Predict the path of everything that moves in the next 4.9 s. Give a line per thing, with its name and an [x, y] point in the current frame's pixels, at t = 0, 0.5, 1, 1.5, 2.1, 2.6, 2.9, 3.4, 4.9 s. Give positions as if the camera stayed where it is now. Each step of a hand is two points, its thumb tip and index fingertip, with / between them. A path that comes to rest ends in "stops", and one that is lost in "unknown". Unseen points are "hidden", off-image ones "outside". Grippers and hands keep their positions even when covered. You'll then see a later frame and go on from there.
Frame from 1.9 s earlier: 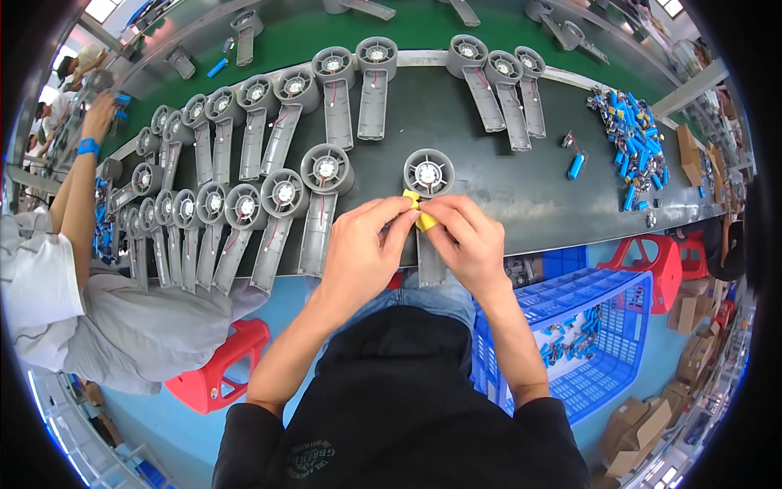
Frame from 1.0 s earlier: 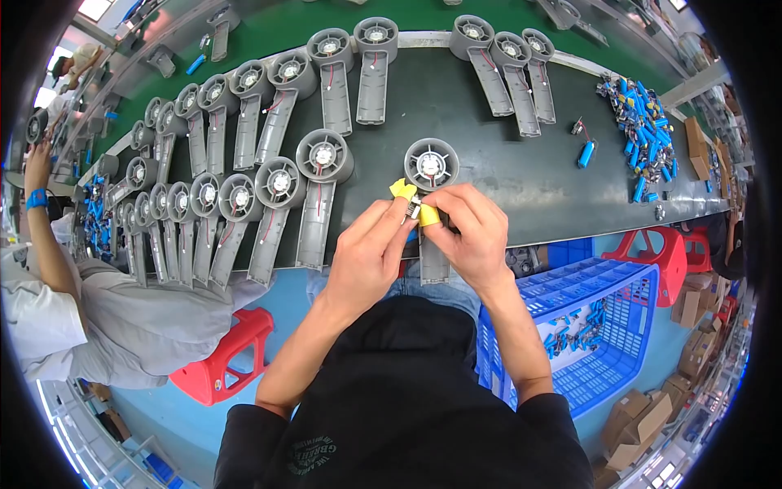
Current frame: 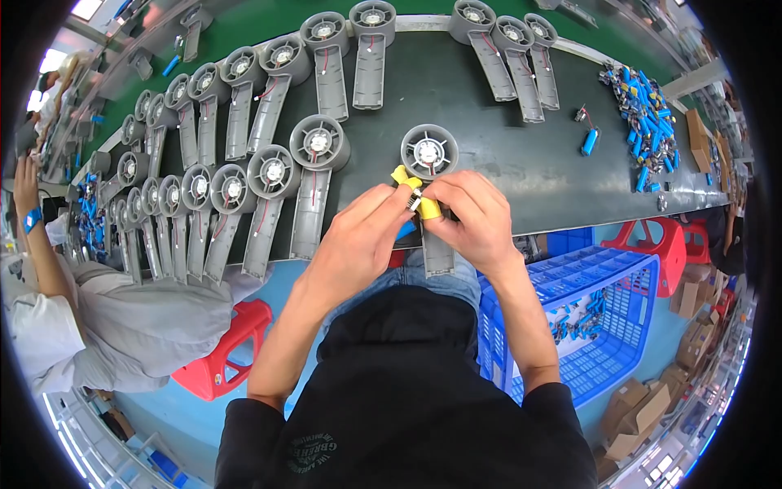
gray fan housing: [430, 175] [429, 175] [434, 176] [437, 177] [450, 49] outside outside stops
gray fan housing: outside outside outside outside outside outside outside [317, 37] [459, 167]
blue battery with circuit board: [406, 229] [400, 232] [402, 231] [405, 236] [376, 70] [307, 6] outside stops
blue battery with circuit board: [589, 142] [589, 142] [589, 142] [589, 142] [589, 142] [589, 142] [589, 142] [589, 142] [424, 182]
left hand: [404, 220]/[408, 191] [402, 223]/[414, 194] [412, 219]/[423, 192] [411, 216]/[423, 191] [424, 62]/[439, 51] outside outside [336, 13]/outside [434, 194]/[451, 176]
right hand: [429, 209]/[431, 191] [428, 213]/[431, 192] [433, 216]/[438, 193] [435, 212]/[438, 191] [483, 111]/[471, 85] outside outside [587, 130]/[588, 108] [470, 191]/[478, 144]

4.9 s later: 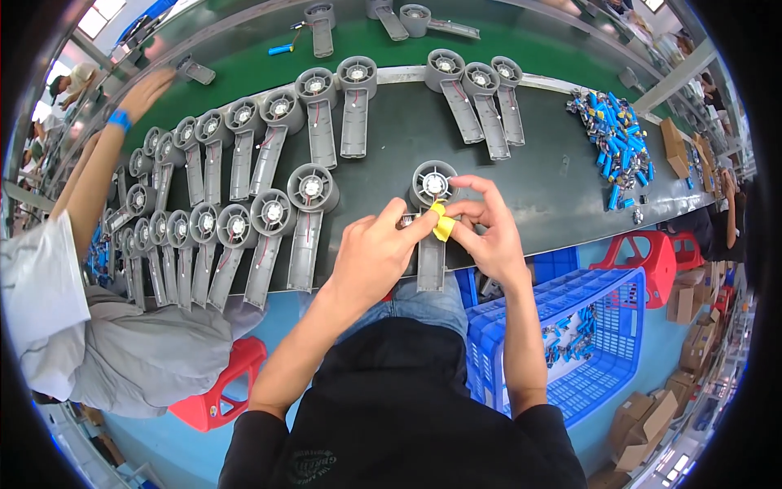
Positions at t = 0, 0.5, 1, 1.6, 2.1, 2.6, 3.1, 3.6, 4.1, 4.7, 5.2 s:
gray fan housing: [433, 205] [433, 205] [433, 206] [436, 205] [435, 207] [433, 204] [434, 202] [449, 28] [411, 5] stops
gray fan housing: [386, 17] [386, 17] [386, 17] [386, 17] [386, 17] [386, 17] [386, 17] [386, 17] [282, 13] [419, 175] [430, 225]
blue battery with circuit board: [407, 221] [397, 237] [386, 255] [414, 226] [396, 272] [391, 275] [391, 264] [422, 65] [378, 22] stops
bunch of blue batteries with circuit boards: hidden hidden hidden hidden hidden hidden hidden hidden hidden [602, 122] [553, 129]
left hand: [413, 230]/[427, 214] [406, 235]/[411, 212] [411, 237]/[407, 217] [407, 238]/[410, 220] [403, 239]/[410, 219] [402, 243]/[411, 225] [396, 236]/[405, 213] [419, 28]/[425, 25] [335, 37]/[318, 14] [385, 190]/[406, 131] [410, 229]/[424, 175]
right hand: [446, 226]/[451, 183] [433, 234]/[436, 216] [426, 237]/[431, 219] [426, 239]/[433, 219] [421, 242]/[430, 221] [424, 240]/[428, 220] [429, 235]/[438, 210] [469, 60]/[469, 51] [468, 33]/[472, 26] [593, 131]/[608, 116] [553, 168]/[559, 154]

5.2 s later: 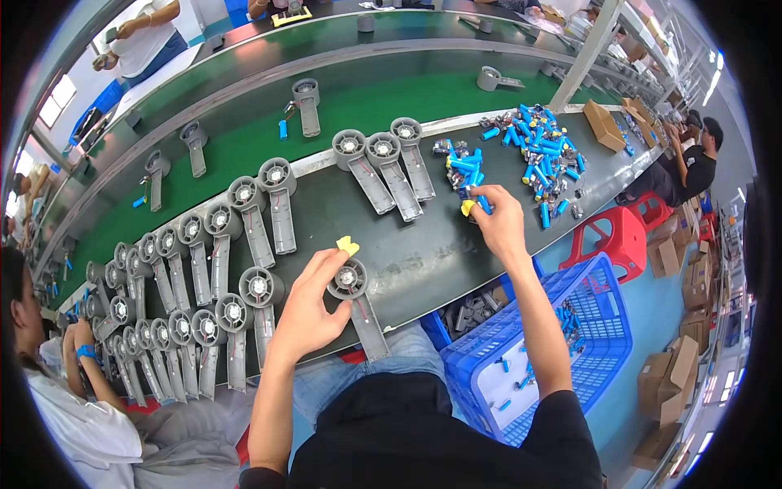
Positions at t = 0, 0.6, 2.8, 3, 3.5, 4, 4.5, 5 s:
blue battery with circuit board: hidden [497, 192] [324, 319] [329, 313] [350, 340] [351, 341] [349, 346] [342, 350]
left hand: [349, 302]/[347, 254] [361, 293]/[353, 254] [347, 313]/[337, 294] [343, 319]/[326, 297] [349, 323]/[344, 304] [352, 323]/[344, 306] [350, 324]/[344, 308] [348, 329]/[348, 310]
right hand: [475, 203]/[478, 188] [493, 211]/[496, 189] [368, 307]/[361, 297] [367, 306]/[362, 296] [367, 309]/[363, 297] [366, 308]/[361, 297] [368, 311]/[361, 302] [368, 313]/[360, 304]

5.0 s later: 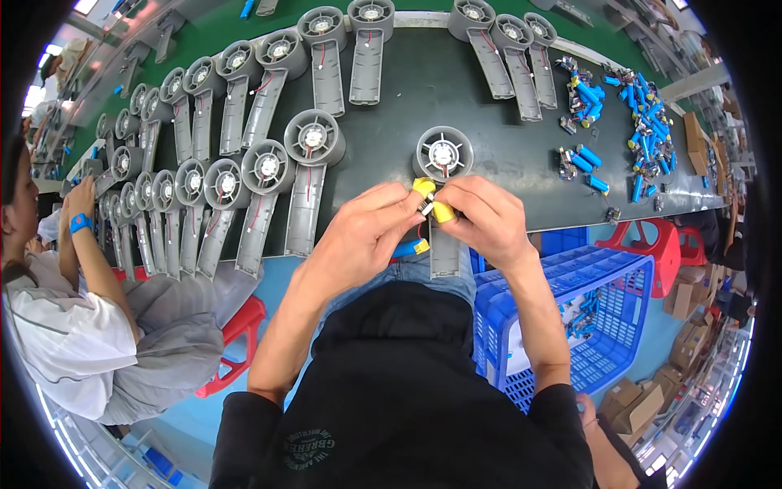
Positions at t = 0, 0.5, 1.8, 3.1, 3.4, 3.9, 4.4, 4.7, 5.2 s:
gray fan housing: [444, 175] [451, 181] outside stops
gray fan housing: [603, 13] [603, 13] outside [457, 166] [450, 170] [449, 165] stops
blue battery with circuit board: [409, 248] [419, 238] outside stops
blue battery with circuit board: [598, 183] [598, 183] [598, 183] [598, 183] [617, 211] [502, 225] [444, 192] [417, 178] [418, 199]
left hand: [418, 222]/[425, 198] [416, 209]/[420, 188] outside [452, 165]/[432, 109] [441, 163]/[431, 102] [482, 231]/[508, 179] [422, 199]/[425, 185] [425, 192]/[443, 172] [421, 194]/[421, 171]
right hand: [444, 209]/[445, 196] [457, 237]/[461, 210] outside [613, 196]/[620, 177] [609, 223]/[616, 208] [523, 236]/[526, 210] [467, 205]/[462, 186] [461, 185]/[465, 159] [452, 192]/[448, 176]

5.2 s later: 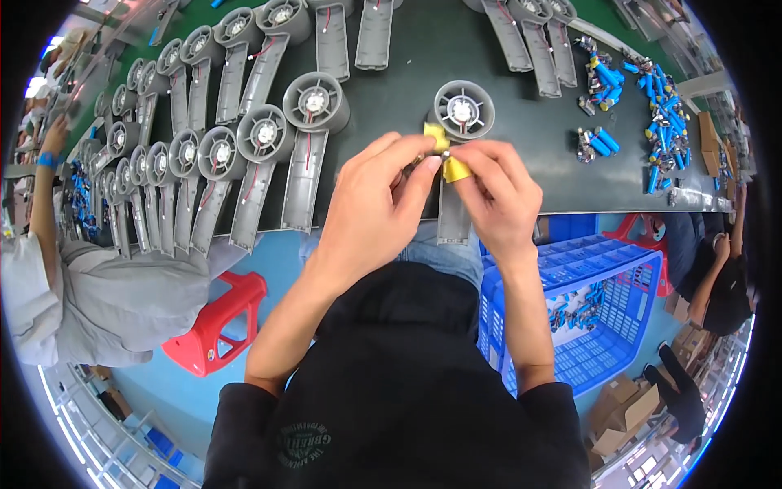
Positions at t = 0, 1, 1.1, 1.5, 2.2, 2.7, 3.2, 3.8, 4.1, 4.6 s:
gray fan housing: [461, 134] [454, 139] [455, 138] [452, 138] [448, 137] [447, 140] [458, 156] outside outside outside
blue battery with circuit board: [424, 172] [423, 216] [425, 216] [425, 214] [425, 217] [424, 220] [412, 209] outside outside outside
left hand: [427, 168]/[428, 144] [429, 185]/[426, 164] [422, 183]/[429, 160] [428, 182]/[431, 160] [424, 185]/[434, 167] [425, 185]/[433, 169] [428, 143]/[438, 133] outside outside outside
right hand: [461, 168]/[457, 150] [451, 180]/[459, 161] [452, 179]/[459, 160] [448, 179]/[459, 159] [460, 171]/[462, 161] [459, 176]/[458, 164] [468, 190]/[485, 165] outside outside outside

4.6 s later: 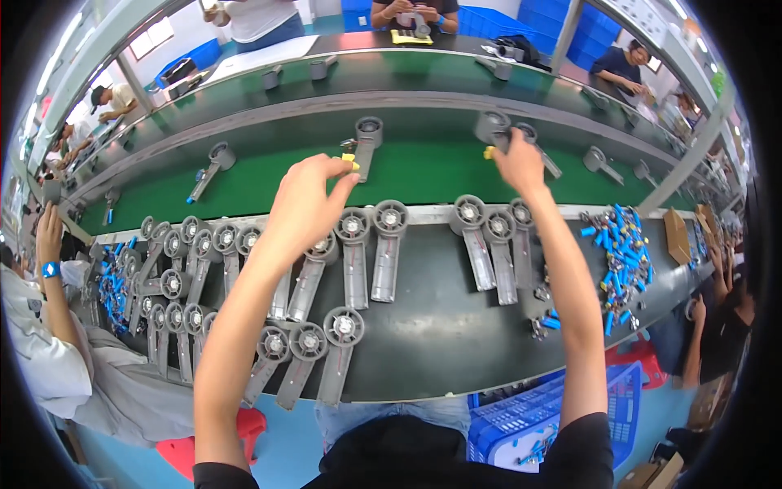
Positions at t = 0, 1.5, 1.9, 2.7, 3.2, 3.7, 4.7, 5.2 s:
gray fan housing: [499, 134] [442, 348] stops
blue battery with circuit board: hidden [526, 321] [516, 340] [509, 333] [396, 394] [395, 387] [395, 375] [422, 360]
blue battery with circuit board: hidden [546, 312] [536, 325] [526, 348] [498, 326] stops
left hand: [358, 181]/[351, 170] [493, 352]/[491, 326] [517, 351]/[518, 336] [503, 347]/[507, 326] [399, 362]/[406, 338] [418, 358]/[428, 346] [413, 368]/[409, 352] [418, 369]/[416, 355]
right hand: [497, 155]/[516, 138] [561, 316]/[551, 310] [549, 329]/[537, 323] [560, 343]/[550, 336] [470, 373]/[470, 356] [447, 356]/[451, 330] [435, 362]/[437, 351] [436, 361]/[439, 353]

